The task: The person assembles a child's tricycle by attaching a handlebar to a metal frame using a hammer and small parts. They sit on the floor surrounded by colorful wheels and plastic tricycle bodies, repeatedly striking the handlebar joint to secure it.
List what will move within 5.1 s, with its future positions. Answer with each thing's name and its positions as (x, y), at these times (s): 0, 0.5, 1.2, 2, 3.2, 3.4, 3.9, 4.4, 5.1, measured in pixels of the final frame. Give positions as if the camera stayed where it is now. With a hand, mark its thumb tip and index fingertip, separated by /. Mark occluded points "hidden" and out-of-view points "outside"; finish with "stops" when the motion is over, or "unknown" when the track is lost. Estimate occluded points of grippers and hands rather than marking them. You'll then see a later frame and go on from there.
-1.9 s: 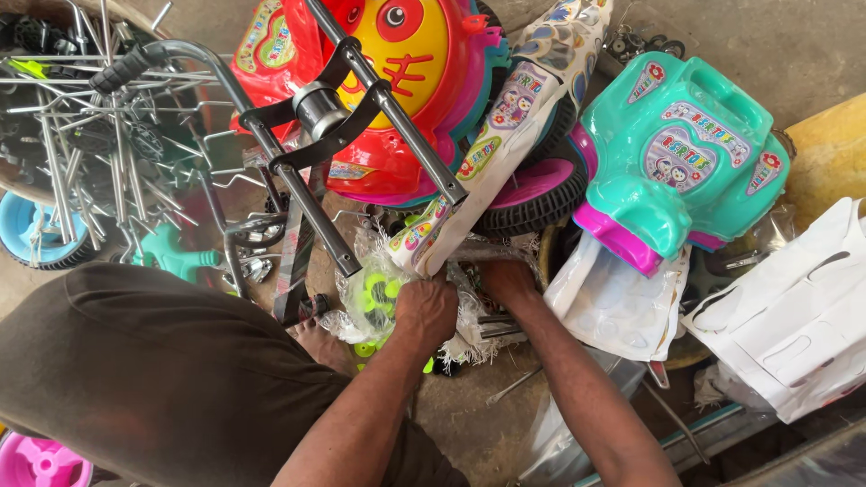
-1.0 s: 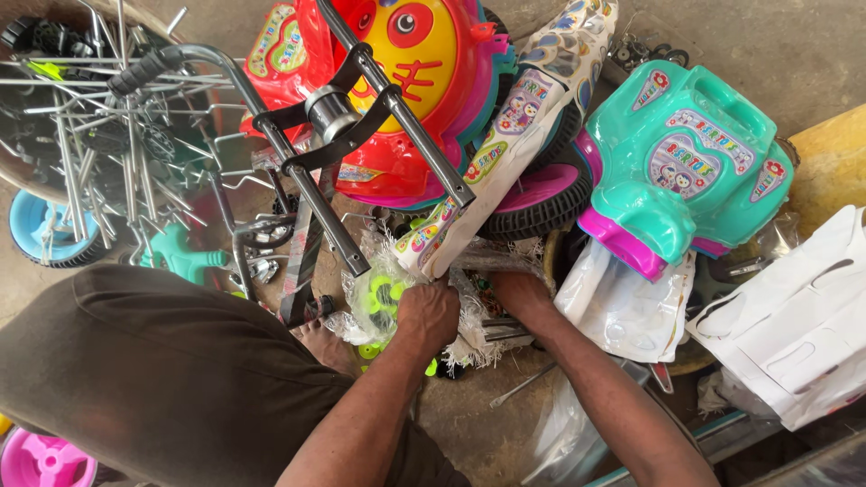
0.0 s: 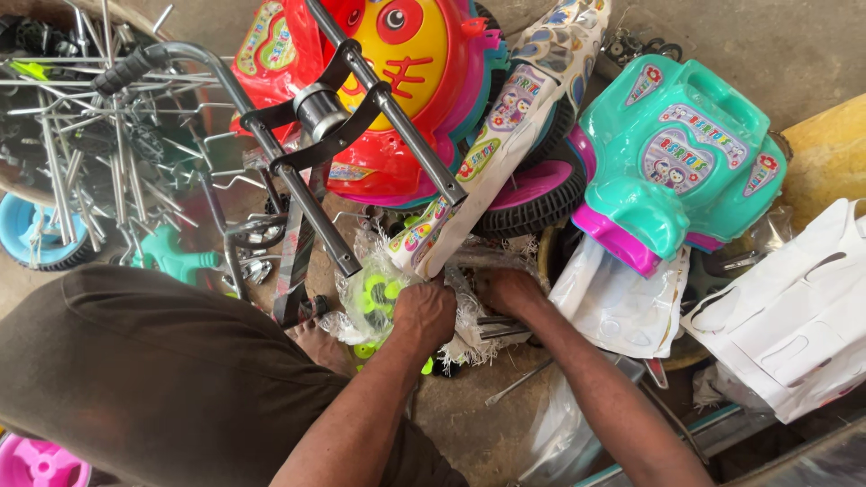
clear plastic bag of nuts and bolts: (480, 281) (481, 283) (490, 284) (485, 294) (472, 305) (464, 308) (470, 291) (472, 297) (474, 303)
left hand: (441, 312)/(439, 307) (441, 312)/(441, 304) (435, 298)/(444, 260) (417, 312)/(404, 306) (437, 294)/(437, 290) (433, 278)/(431, 275) (456, 257)/(454, 254) (449, 277)/(441, 275) (464, 273)/(458, 269)
right hand: (485, 291)/(483, 286) (493, 282)/(478, 269) (515, 293)/(524, 267) (483, 358)/(479, 342) (492, 306)/(487, 298) (474, 299)/(467, 284) (482, 299)/(477, 287) (453, 307)/(445, 296) (483, 330)/(478, 326)

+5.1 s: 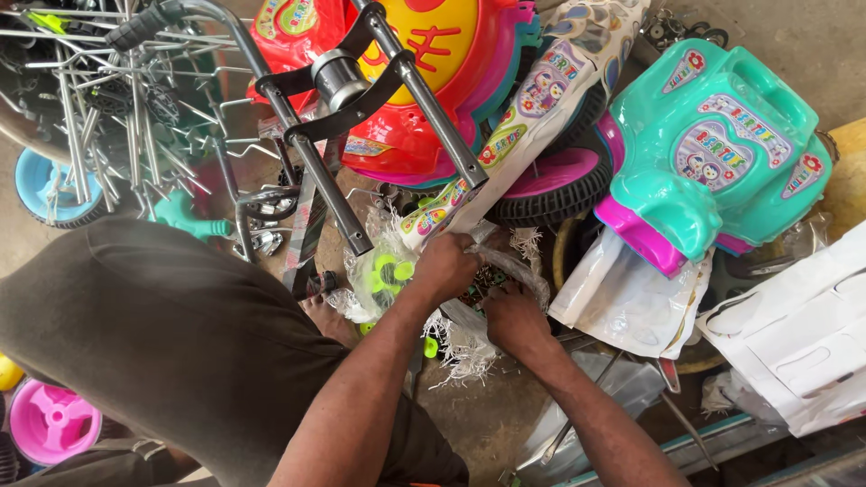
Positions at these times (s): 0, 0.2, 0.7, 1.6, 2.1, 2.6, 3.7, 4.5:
left hand: (479, 257)/(473, 253) (479, 256)/(474, 249) (480, 259)/(476, 254) (479, 258)/(476, 254) (476, 258)/(477, 253) (476, 254)/(473, 251) (488, 251)/(483, 247) (494, 263)/(491, 257)
right hand: (494, 316)/(490, 311) (486, 289)/(481, 281) (494, 306)/(484, 287) (464, 276)/(473, 277) (459, 267)/(465, 262) (499, 280)/(488, 271) (469, 261)/(480, 268) (495, 280)/(503, 274)

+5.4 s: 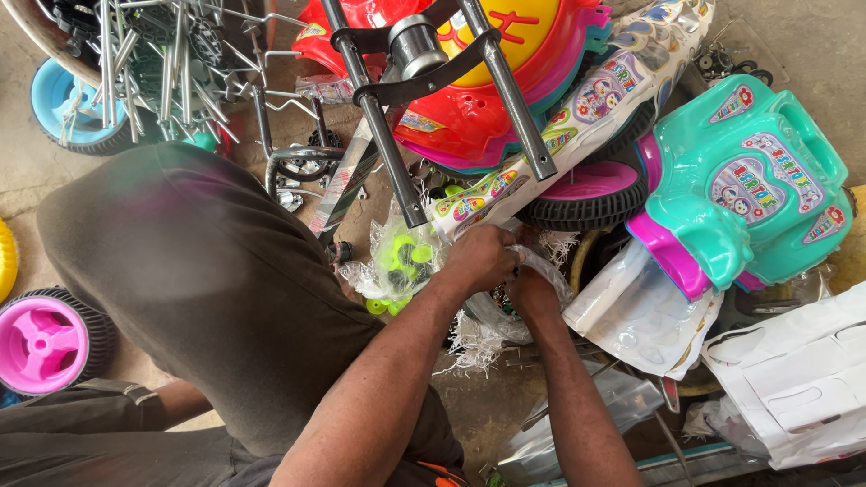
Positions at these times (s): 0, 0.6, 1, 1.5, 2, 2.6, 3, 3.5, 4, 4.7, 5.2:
clear plastic bag of nuts and bolts: (511, 294) (511, 292) (508, 292) (508, 291) (506, 287) (504, 288) (505, 284) (499, 285) (499, 280) (515, 282) (497, 278)
small metal bolt: hidden hidden hidden hidden hidden hidden (508, 285) (527, 285) (525, 285) hidden hidden
left hand: (520, 257)/(513, 249) (517, 252)/(508, 249) (514, 252)/(504, 249) (515, 255)/(506, 251) (516, 247)/(508, 241) (511, 245)/(503, 240) (511, 247)/(503, 242) (508, 247)/(503, 239) (498, 249)/(497, 241) (481, 233)/(482, 230) (367, 182)/(366, 181)
right hand: (507, 278)/(516, 268) (495, 266)/(505, 275) (497, 272)/(503, 275) (498, 272)/(504, 276) (489, 255)/(495, 264) (472, 249)/(472, 235) (507, 279)/(501, 275) (557, 277)/(520, 264) (527, 297)/(513, 267) (539, 273)/(530, 255) (483, 263)/(477, 248)

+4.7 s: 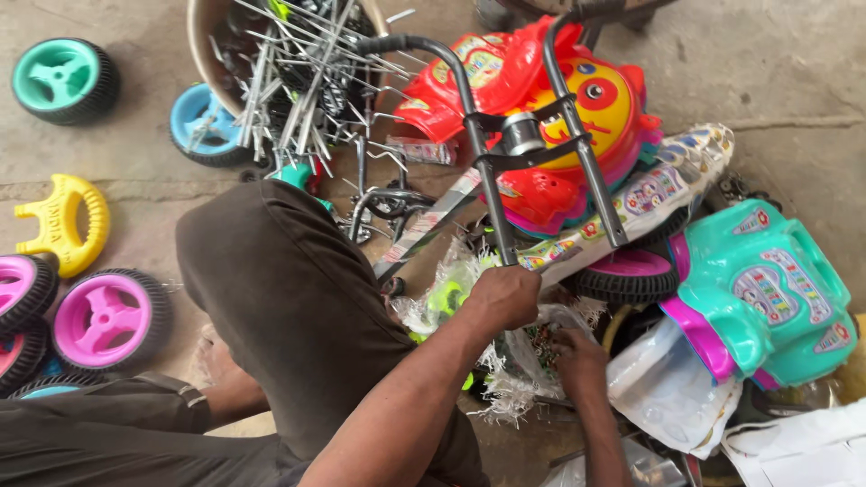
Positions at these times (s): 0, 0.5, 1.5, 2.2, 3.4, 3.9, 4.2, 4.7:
black tricycle handlebar and metal frame assembly: (522, 135) (522, 135) (529, 147) (538, 159) (542, 156) stops
small metal bolt: hidden hidden (543, 188) (558, 196) (563, 193) stops
left hand: (524, 297)/(524, 295) (438, 235)/(434, 234) (469, 142)/(460, 150) (485, 152)/(486, 157) (489, 147)/(486, 157) (513, 151)/(494, 154) (515, 150)/(507, 157) (528, 159)/(515, 158)
right hand: (565, 346)/(557, 328) (522, 324)/(518, 310) (554, 209)/(563, 200) (571, 201)/(579, 195) (569, 201)/(575, 191) (576, 207)/(581, 199) (570, 201)/(577, 192) (563, 213)/(572, 190)

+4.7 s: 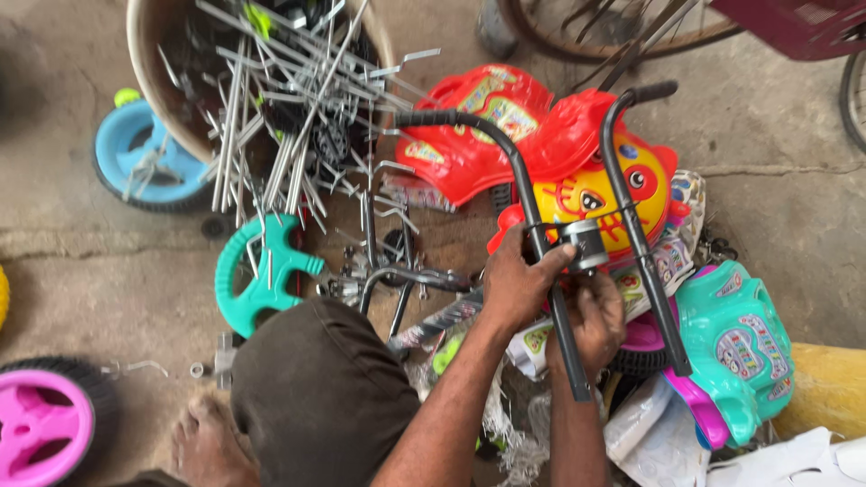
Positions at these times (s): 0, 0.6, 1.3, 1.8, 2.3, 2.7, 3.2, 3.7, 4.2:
black tricycle handlebar and metal frame assembly: (583, 246) (549, 220) outside hidden outside outside outside outside (20, 302)
left hand: (569, 252)/(543, 236) (504, 234)/(497, 215) (22, 109)/(153, 100) unknown
right hand: (585, 293)/(593, 268) (606, 245)/(608, 220) outside unknown

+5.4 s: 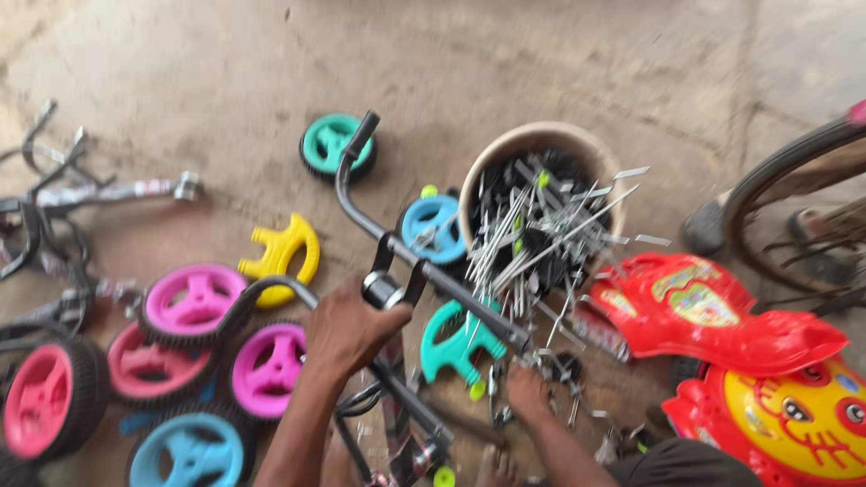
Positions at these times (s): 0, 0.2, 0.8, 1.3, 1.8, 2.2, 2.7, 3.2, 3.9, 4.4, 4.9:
black tricycle handlebar and metal frame assembly: (384, 292) (376, 278) (369, 269) (347, 273) (360, 282) (350, 283) (343, 291) (348, 283) stops
metal pliers: hidden (500, 367) (507, 358) (431, 372) (434, 408) (425, 406) (391, 396) (386, 386) (399, 373) (390, 391) (381, 385)
left hand: (403, 312)/(371, 296) (395, 302)/(363, 284) (394, 302)/(359, 264) (376, 291)/(329, 263) (377, 316)/(347, 280) (370, 317)/(333, 287) (363, 321)/(327, 295) (365, 316)/(334, 278) (367, 320)/(338, 280) (348, 314)/(333, 269) (360, 314)/(331, 278)
right hand: (507, 365)/(513, 359) (498, 366)/(505, 362) (507, 371)/(499, 362) (428, 409)/(426, 372) (440, 425)/(422, 395) (445, 442)/(414, 417) (422, 439)/(385, 389) (412, 436)/(374, 378) (415, 395)/(398, 370) (417, 441)/(379, 392) (409, 433)/(372, 389)

